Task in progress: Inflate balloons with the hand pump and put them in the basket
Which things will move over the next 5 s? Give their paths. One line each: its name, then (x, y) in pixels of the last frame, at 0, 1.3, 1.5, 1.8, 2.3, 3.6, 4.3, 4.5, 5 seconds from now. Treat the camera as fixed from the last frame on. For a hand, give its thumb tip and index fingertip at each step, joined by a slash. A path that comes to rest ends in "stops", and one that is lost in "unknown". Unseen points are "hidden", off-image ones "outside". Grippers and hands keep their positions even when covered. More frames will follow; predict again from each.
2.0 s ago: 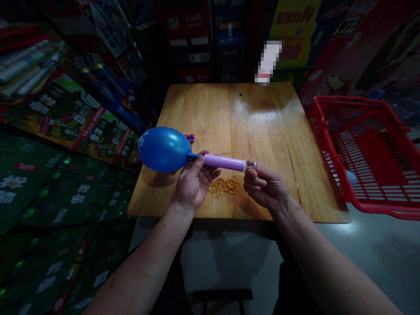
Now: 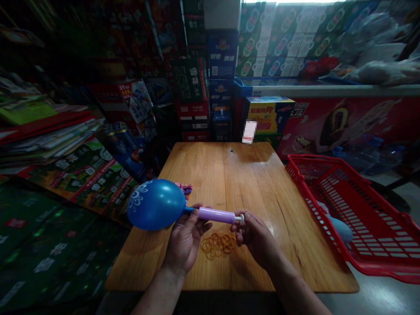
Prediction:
blue balloon with white pattern: (156, 205) (147, 201) (151, 201) (149, 205) (148, 262) hidden hidden hidden outside
purple hand pump: (217, 215) (222, 209) (223, 207) (223, 208) (217, 218) stops
left hand: (199, 211)/(200, 205) (184, 205)/(186, 202) (186, 207)/(189, 204) (187, 211)/(190, 210) (199, 282)/(206, 277) unknown
right hand: (243, 213)/(236, 216) (232, 214)/(233, 211) (233, 217)/(233, 212) (232, 217)/(234, 209) (216, 292)/(208, 299) unknown

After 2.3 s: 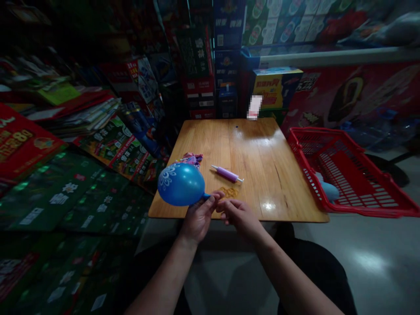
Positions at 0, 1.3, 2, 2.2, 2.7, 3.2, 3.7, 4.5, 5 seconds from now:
blue balloon with white pattern: (181, 185) outside outside outside (198, 239) (184, 205) (186, 209) (191, 212) (193, 215)
left hand: (213, 197)/(217, 196) outside outside outside (215, 218)/(219, 217) (190, 179)/(192, 178) (192, 181)/(193, 182) (199, 183)/(200, 185) (201, 186)/(203, 187)
right hand: (224, 201)/(219, 209) outside outside outside unknown

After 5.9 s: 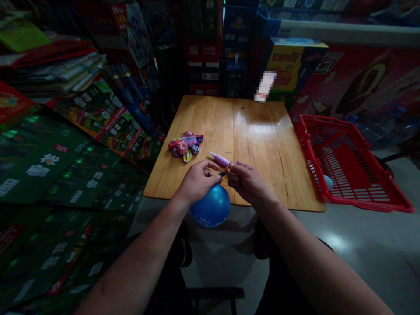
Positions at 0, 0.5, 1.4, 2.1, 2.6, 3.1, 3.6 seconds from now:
blue balloon with white pattern: (211, 207) (212, 197) (211, 208) (217, 206) (216, 207) (212, 207) (210, 210)
yellow rubber band: (224, 174) (221, 172) hidden (220, 177) (229, 183) (225, 185) hidden
left hand: (223, 178)/(222, 171) (223, 170)/(223, 169) (225, 181)/(226, 178) (218, 174)/(216, 171) (230, 179)/(231, 178) (226, 182)/(229, 180) (222, 183)/(229, 182)
right hand: (228, 168)/(232, 171) (220, 171)/(227, 176) (219, 175)/(225, 180) (222, 185)/(227, 189) (225, 179)/(232, 181) (224, 180)/(229, 182) (221, 177)/(220, 181)

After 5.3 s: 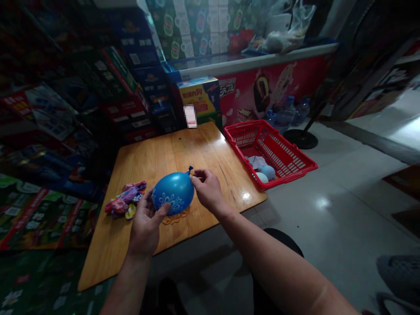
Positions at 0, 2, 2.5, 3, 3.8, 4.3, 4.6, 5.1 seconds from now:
blue balloon with white pattern: (173, 193) (257, 149) stops
pink balloon: hidden hidden hidden (111, 207) (142, 207) (145, 199) (144, 190) (133, 202)
left hand: (169, 202)/(156, 187) (238, 193)/(234, 180) (131, 194)/(127, 189) (104, 205)/(105, 207) (137, 200)/(143, 200) (135, 201)/(141, 201) (95, 205)/(95, 209) (124, 200)/(134, 205)
right hand: (192, 177)/(193, 173) (265, 153)/(265, 157) (237, 157)/(237, 156) (194, 171)/(197, 169) (145, 202)/(150, 203) (160, 193)/(163, 196) (184, 173)/(190, 176) (147, 205)/(152, 209)

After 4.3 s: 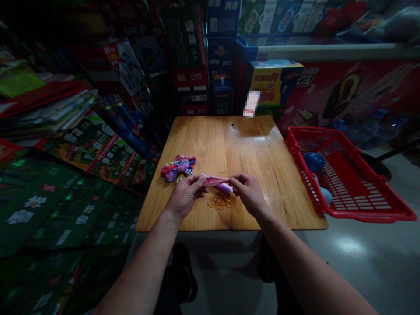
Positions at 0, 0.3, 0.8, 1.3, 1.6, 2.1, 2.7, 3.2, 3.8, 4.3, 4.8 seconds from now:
pink balloon: (214, 180) (212, 171) (201, 179) (205, 189) (192, 184) (186, 182) (177, 176) (187, 176) stops
left hand: (208, 180)/(208, 180) (167, 168)/(166, 171) (193, 173)/(199, 181) (205, 181)/(210, 192) (206, 184)/(208, 184) (199, 181)/(197, 179) (190, 175)/(187, 173) (200, 176)/(197, 173) (204, 177)/(199, 177) (201, 177)/(198, 176) (200, 178)/(195, 176)
right hand: (229, 180)/(229, 184) (257, 168)/(260, 173) (213, 187)/(215, 192) (205, 190)/(205, 191) (204, 190)/(206, 193) (223, 187)/(225, 182) (227, 186)/(227, 183) (229, 190)/(229, 187) (228, 192)/(226, 186) (225, 191)/(223, 186) (222, 193)/(221, 186)

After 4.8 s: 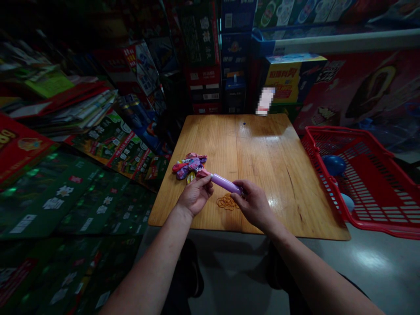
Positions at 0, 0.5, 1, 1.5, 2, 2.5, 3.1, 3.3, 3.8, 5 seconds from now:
purple hand pump: (225, 184) (227, 184) (226, 183) (225, 183) (225, 182) (208, 170) (215, 171) (223, 177) (223, 178) (209, 171)
pink balloon: (201, 174) (201, 174) (200, 172) (198, 171) (200, 173) (181, 168) (181, 169) (185, 170) (181, 171) (170, 172)
left hand: (211, 177)/(206, 175) (212, 178)/(208, 178) (211, 179)/(207, 178) (211, 177)/(208, 176) (211, 175)/(212, 171) (192, 166)/(191, 163) (198, 169)/(198, 164) (207, 175)/(207, 169) (206, 175)/(207, 170) (194, 168)/(196, 164)
right hand: (234, 194)/(232, 186) (236, 193)/(233, 186) (233, 193)/(231, 187) (233, 193)/(232, 185) (232, 192)/(232, 183) (258, 174)/(257, 175) (256, 175)/(255, 173) (246, 181)/(244, 178) (246, 181)/(245, 179) (260, 175)/(258, 173)

